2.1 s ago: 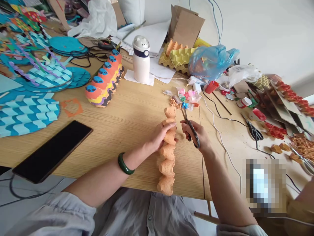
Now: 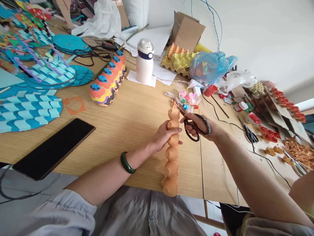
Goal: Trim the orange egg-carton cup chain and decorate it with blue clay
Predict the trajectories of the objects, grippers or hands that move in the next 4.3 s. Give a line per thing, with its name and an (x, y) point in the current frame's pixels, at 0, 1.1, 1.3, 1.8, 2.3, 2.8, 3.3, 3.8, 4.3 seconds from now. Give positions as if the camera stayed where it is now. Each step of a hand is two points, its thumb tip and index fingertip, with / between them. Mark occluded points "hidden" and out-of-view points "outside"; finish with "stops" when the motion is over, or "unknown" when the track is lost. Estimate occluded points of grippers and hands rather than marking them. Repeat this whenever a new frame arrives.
orange egg-carton cup chain: (172, 149) (173, 148) (173, 149) (172, 150) (172, 149) (166, 141) (158, 136) (158, 138) (161, 135)
black-handled scissors: (188, 118) (184, 118) (185, 118) (184, 119) (185, 121) (192, 119) (178, 127) (184, 122) (189, 127)
left hand: (184, 129)/(177, 126) (183, 128)/(177, 123) (183, 130)/(178, 124) (182, 131)/(178, 125) (182, 131)/(176, 125) (175, 122)/(169, 122) (163, 109)/(162, 111) (167, 112)/(166, 114) (166, 112)/(166, 112)
right hand: (182, 110)/(183, 123) (180, 104)/(179, 123) (180, 106)/(179, 123) (181, 105)/(180, 122) (180, 107)/(181, 122) (186, 111)/(186, 122) (171, 124)/(174, 132) (179, 117)/(181, 126) (186, 123)/(182, 127)

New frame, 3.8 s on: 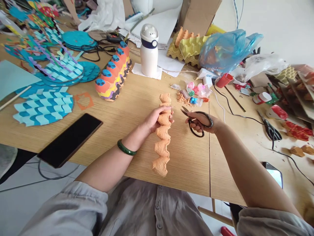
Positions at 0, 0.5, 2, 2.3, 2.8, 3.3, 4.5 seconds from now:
orange egg-carton cup chain: (163, 132) (166, 130) (175, 100) (176, 100) (176, 101) (177, 101) (172, 99)
black-handled scissors: (192, 117) (197, 122) (193, 125) (192, 125) (192, 126) (190, 125) (196, 123)
left hand: (172, 106)/(172, 107) (171, 105)/(172, 106) (180, 112)/(179, 103) (180, 113)/(180, 103) (180, 114)/(180, 105) (180, 115)/(181, 105) (177, 109)/(174, 100)
right hand: (185, 111)/(188, 121) (193, 117)/(189, 122) (184, 135)/(187, 126) (182, 136)/(185, 127) (182, 136)/(184, 129) (179, 135)/(183, 127) (187, 124)/(190, 125)

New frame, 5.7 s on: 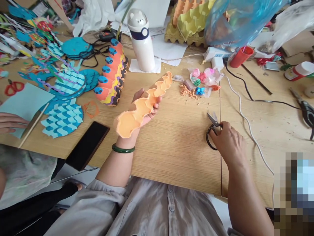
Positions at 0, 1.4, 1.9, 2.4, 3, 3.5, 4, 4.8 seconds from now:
orange egg-carton cup chain: (147, 104) (159, 107) (162, 110) (161, 108) (156, 104) (157, 107) (163, 109) (177, 111)
left hand: (144, 88)/(156, 90) (160, 106)/(158, 102) (165, 117)/(165, 107) (161, 102)/(161, 105) (154, 94)/(158, 99) (155, 96)/(158, 102) (161, 97)/(167, 106) (178, 109)/(176, 112)
right hand: (212, 129)/(220, 125) (162, 118)/(156, 110) (162, 117)/(161, 122) (184, 107)/(181, 108) (184, 109)/(178, 108) (196, 98)/(188, 97) (198, 100)/(194, 101) (185, 115)/(180, 111)

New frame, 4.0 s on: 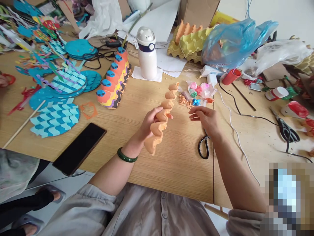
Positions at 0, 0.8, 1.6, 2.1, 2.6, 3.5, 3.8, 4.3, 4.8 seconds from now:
orange egg-carton cup chain: (163, 116) (176, 119) (175, 122) (175, 123) (176, 124) (198, 114) (195, 116) (178, 117) (171, 127)
left hand: (162, 105)/(167, 114) (178, 117)/(175, 120) (167, 106)/(166, 112) (168, 107)/(168, 111) (169, 108)/(167, 111) (182, 102)/(185, 103) (182, 97)/(183, 95) (186, 106)/(179, 97) (179, 112)/(179, 104)
right hand: (195, 110)/(191, 110) (183, 123)/(179, 119) (176, 129)/(175, 120) (176, 128)/(172, 124) (177, 128)/(173, 124) (199, 118)/(197, 112) (195, 119)/(194, 113) (186, 126)/(187, 114) (191, 123)/(187, 117)

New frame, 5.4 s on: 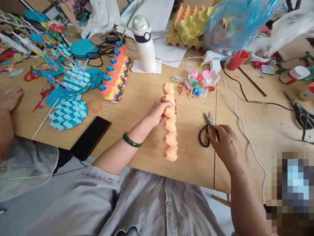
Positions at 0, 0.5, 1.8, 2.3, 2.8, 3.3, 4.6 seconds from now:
orange egg-carton cup chain: (170, 120) (165, 117) (182, 111) (175, 116) (172, 122) (170, 123) (161, 146)
black-handled scissors: (210, 125) (210, 127) (218, 127) (214, 120) (229, 118) (221, 119) (218, 136)
left hand: (175, 105)/(174, 101) (170, 104)/(164, 99) (167, 109)/(165, 111) (177, 122)/(184, 113) (188, 117)/(182, 119) (189, 117)/(181, 114) (175, 144)/(173, 122)
right hand: (211, 133)/(211, 127) (205, 136)/(215, 127) (206, 124)/(209, 124) (205, 117)/(204, 119) (222, 115)/(217, 115) (220, 116)/(203, 118) (205, 131)/(199, 144)

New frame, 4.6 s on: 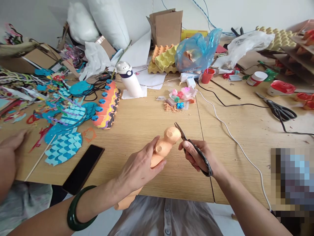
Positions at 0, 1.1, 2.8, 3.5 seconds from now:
orange egg-carton cup chain: (150, 163) (149, 145) (158, 134) (158, 133)
black-handled scissors: (189, 144) (213, 142) (203, 141) (203, 141)
left hand: (163, 158)/(159, 137) (163, 131)/(156, 130) (156, 121)/(159, 122) (154, 131)/(155, 121)
right hand: (182, 141)/(184, 153) (212, 144)/(216, 140) (158, 140)/(160, 133) (162, 138)/(161, 132)

